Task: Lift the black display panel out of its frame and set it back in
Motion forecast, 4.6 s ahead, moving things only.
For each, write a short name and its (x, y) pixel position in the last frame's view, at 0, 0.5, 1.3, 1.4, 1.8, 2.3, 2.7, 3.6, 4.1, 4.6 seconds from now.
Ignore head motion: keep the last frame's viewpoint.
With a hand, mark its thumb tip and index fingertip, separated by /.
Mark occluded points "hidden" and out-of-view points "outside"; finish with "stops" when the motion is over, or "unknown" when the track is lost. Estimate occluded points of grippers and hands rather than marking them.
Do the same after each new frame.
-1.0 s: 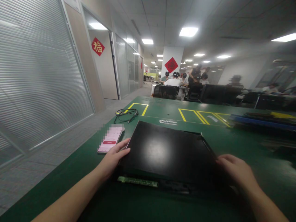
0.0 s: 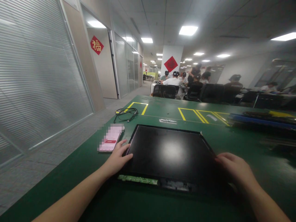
left hand: (132, 155)/(133, 146) (134, 157)/(134, 144) (129, 174)/(138, 160) (129, 173)/(139, 161) (129, 172)/(139, 166) (131, 168)/(137, 157) (129, 154)/(133, 147) (132, 148)/(130, 140) (135, 153)/(135, 140) (135, 153)/(135, 138)
right hand: (218, 156)/(216, 159) (218, 156)/(217, 159) (212, 157)/(208, 153) (210, 158)/(205, 153) (210, 158)/(205, 157) (212, 156)/(208, 156) (219, 157)/(218, 157) (216, 159)/(216, 161) stops

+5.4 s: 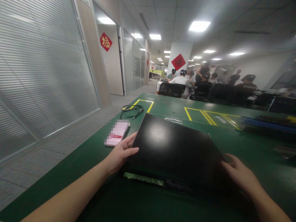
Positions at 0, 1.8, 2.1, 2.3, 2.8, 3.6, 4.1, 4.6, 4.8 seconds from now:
black display panel: (175, 149) (242, 146) (245, 148) (248, 150) (245, 149) (243, 148) (231, 144) (218, 140) (200, 140)
left hand: (141, 149)/(142, 131) (142, 163)/(146, 148) (142, 163)/(146, 150) (141, 163)/(146, 151) (141, 163)/(146, 152) (142, 163)/(147, 153) (141, 163)/(145, 151) (137, 139)/(139, 136) (132, 135)/(135, 133)
right hand: (222, 159)/(224, 156) (267, 164)/(271, 157) unknown

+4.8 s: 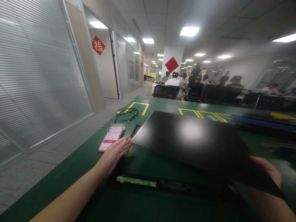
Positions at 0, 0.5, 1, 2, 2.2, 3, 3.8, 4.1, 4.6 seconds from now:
black display panel: (192, 140) (177, 147) (163, 149) (162, 149) (162, 148) (165, 150) stops
left hand: (127, 139)/(130, 137) (128, 145)/(130, 137) (122, 137)/(124, 130) (127, 143)/(128, 135) (126, 142)/(127, 134) (132, 146)/(132, 136) (132, 147)/(133, 138) stops
right hand: (245, 158)/(251, 158) (230, 155)/(232, 156) (212, 157)/(207, 152) (218, 155)/(216, 153) unknown

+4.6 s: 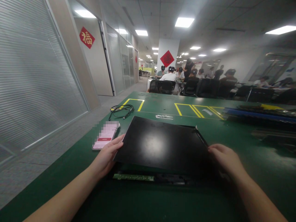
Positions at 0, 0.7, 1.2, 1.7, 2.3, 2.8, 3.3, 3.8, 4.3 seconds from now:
left hand: (126, 143)/(130, 134) (127, 144)/(129, 135) (130, 145)/(128, 136) (131, 148)/(130, 143) (132, 149)/(129, 144) (131, 150)/(129, 146) (127, 152)/(131, 145) (126, 153)/(128, 143) (124, 172)/(135, 160)
right hand: (211, 149)/(208, 151) (211, 148)/(209, 151) (212, 149)/(210, 151) (211, 149)/(210, 151) (212, 150)/(211, 149) (211, 150)/(211, 150) (211, 151)/(211, 151) (212, 149)/(210, 152) (208, 150)/(203, 147)

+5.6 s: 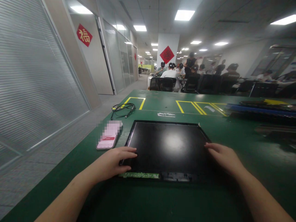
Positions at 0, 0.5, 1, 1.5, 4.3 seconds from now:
black frame with green circuit board: (168, 177) (168, 177) (167, 176) (168, 170) (169, 170)
left hand: (129, 167)/(139, 157) (127, 149)/(129, 141) (127, 148)/(130, 145) (127, 141)/(128, 133) (132, 147)/(134, 130)
right hand: (209, 148)/(204, 147) (214, 145)/(209, 143) unknown

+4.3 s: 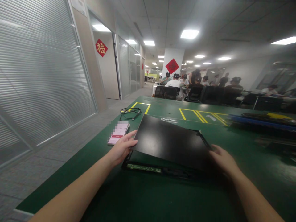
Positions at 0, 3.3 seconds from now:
black display panel: (170, 141) (233, 143)
right hand: (210, 150)/(210, 146) (242, 154)/(244, 151)

